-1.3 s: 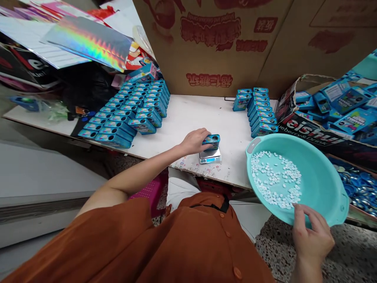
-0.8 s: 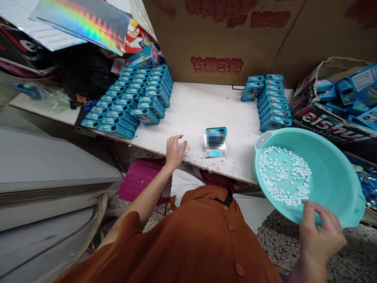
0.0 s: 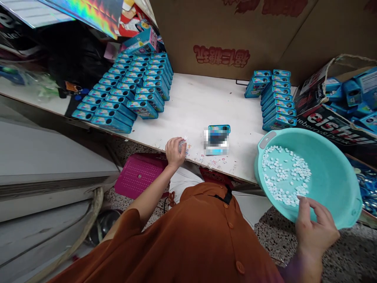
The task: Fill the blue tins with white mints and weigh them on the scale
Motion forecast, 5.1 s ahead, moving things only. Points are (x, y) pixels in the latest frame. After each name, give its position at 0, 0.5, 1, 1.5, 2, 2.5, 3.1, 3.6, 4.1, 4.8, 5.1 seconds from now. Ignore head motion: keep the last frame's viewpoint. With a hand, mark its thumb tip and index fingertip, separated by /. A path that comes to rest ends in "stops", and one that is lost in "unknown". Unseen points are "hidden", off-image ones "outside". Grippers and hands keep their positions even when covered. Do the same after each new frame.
blue mint tin: (219, 134) (219, 131) (275, 143) (285, 144) (287, 146) (284, 150) (276, 138) (213, 133) (217, 132) stops
left hand: (185, 145)/(184, 140) (223, 137)/(218, 127) (271, 144)/(282, 137) (275, 144)/(290, 139) (276, 146)/(292, 143) (276, 146)/(294, 144) (283, 149)/(275, 133) (218, 140)/(210, 133) (220, 139)/(215, 128) (186, 144)/(187, 139) (189, 145)/(190, 141)
right hand: (305, 201)/(301, 197) (312, 194)/(306, 188) (321, 203)/(311, 196) (319, 203)/(310, 198) (320, 205)/(311, 199) (321, 205)/(311, 199) (318, 205)/(309, 199) (312, 200)/(304, 195) (311, 203)/(304, 199) (301, 195)/(296, 192) (298, 194)/(295, 192)

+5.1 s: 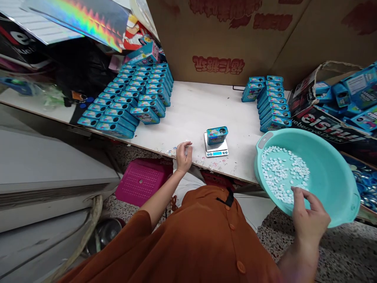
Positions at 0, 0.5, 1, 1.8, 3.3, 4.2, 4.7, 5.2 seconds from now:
blue mint tin: (217, 135) (231, 132) (288, 141) (217, 133) (217, 136) (280, 145) (280, 143) (219, 129)
left hand: (190, 147)/(191, 144) (231, 138)/(228, 128) (282, 146)/(292, 136) (222, 140)/(214, 132) (187, 143)/(188, 140) (278, 149)/(291, 140) (274, 149)/(284, 140) (219, 137)/(211, 130)
right hand: (297, 191)/(294, 189) (296, 192)/(291, 190) (298, 194)/(292, 194) (296, 193)/(291, 192) (291, 189)/(289, 190) (291, 192)/(285, 190) stops

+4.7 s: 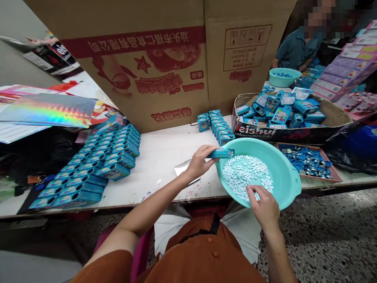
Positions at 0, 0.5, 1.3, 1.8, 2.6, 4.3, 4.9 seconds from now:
blue mint tin: (222, 153) (179, 159) (182, 165) (182, 165) (182, 165) (119, 182) (107, 178)
left hand: (218, 159)/(221, 150) (179, 166)/(173, 163) (180, 175)/(169, 164) (168, 183)/(163, 175) (181, 178)/(171, 167) (129, 184)/(119, 179) (106, 183)/(102, 174)

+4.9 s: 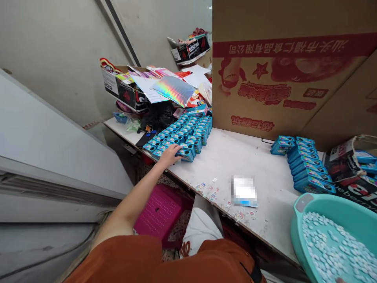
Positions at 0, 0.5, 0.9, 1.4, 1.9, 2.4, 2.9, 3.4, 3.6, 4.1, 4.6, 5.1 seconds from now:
blue mint tin: (316, 187) (316, 187) (316, 187) (317, 185) (278, 174) (245, 181) (246, 180) (250, 180) (250, 177) (247, 179) stops
left hand: (182, 157)/(183, 148) (204, 155)/(198, 141) (273, 179)/(276, 168) (305, 186)/(310, 183) (274, 176)/(274, 171) (241, 186)/(240, 172) (244, 184)/(240, 171) (245, 183)/(241, 166) (246, 183)/(240, 165) (246, 183)/(238, 166) (245, 186)/(238, 167) (212, 181)/(209, 173)

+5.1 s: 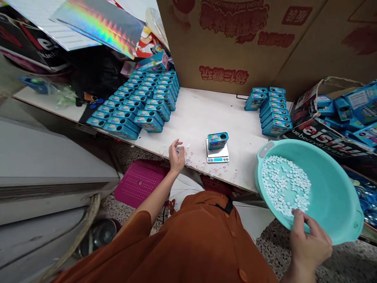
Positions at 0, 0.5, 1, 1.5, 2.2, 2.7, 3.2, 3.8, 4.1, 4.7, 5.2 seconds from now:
blue mint tin: (217, 141) (217, 141) (217, 139) (277, 158) (255, 146) (216, 143) (277, 148) (276, 152) (272, 157) (248, 140) (216, 139)
left hand: (183, 148)/(179, 140) (187, 149)/(185, 143) (220, 147)/(214, 134) (274, 159)/(286, 155) (260, 156)/(255, 143) (222, 150)/(216, 140) (275, 160)/(283, 147) (273, 161)/(282, 150) (272, 166)/(281, 157) (254, 149)/(248, 138) (222, 145)/(215, 137)
right hand: (298, 214)/(297, 212) (298, 214)/(297, 212) (297, 212)/(295, 212) (296, 210)/(290, 207) (296, 211)/(291, 211) (290, 211)/(287, 211) stops

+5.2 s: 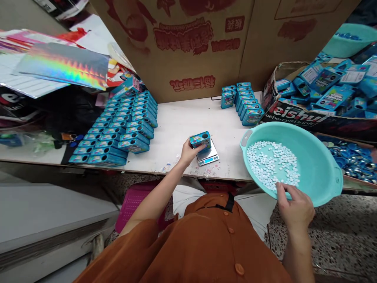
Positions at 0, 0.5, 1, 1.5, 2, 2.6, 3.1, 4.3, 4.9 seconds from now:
left hand: (206, 145)/(199, 139) (182, 145)/(179, 138) (174, 157)/(177, 156) (175, 157)/(178, 158) (173, 158)/(177, 159) (174, 159)/(178, 159) (173, 159)/(178, 159) (174, 151)/(177, 152) (200, 146)/(200, 139)
right hand: (280, 185)/(278, 186) (280, 185)/(280, 187) (282, 186)/(281, 184) (281, 185)/(283, 186) (252, 167)/(250, 168) (253, 151)/(255, 154) (201, 136)/(204, 137) (280, 176)/(277, 176) (287, 184)/(279, 183)

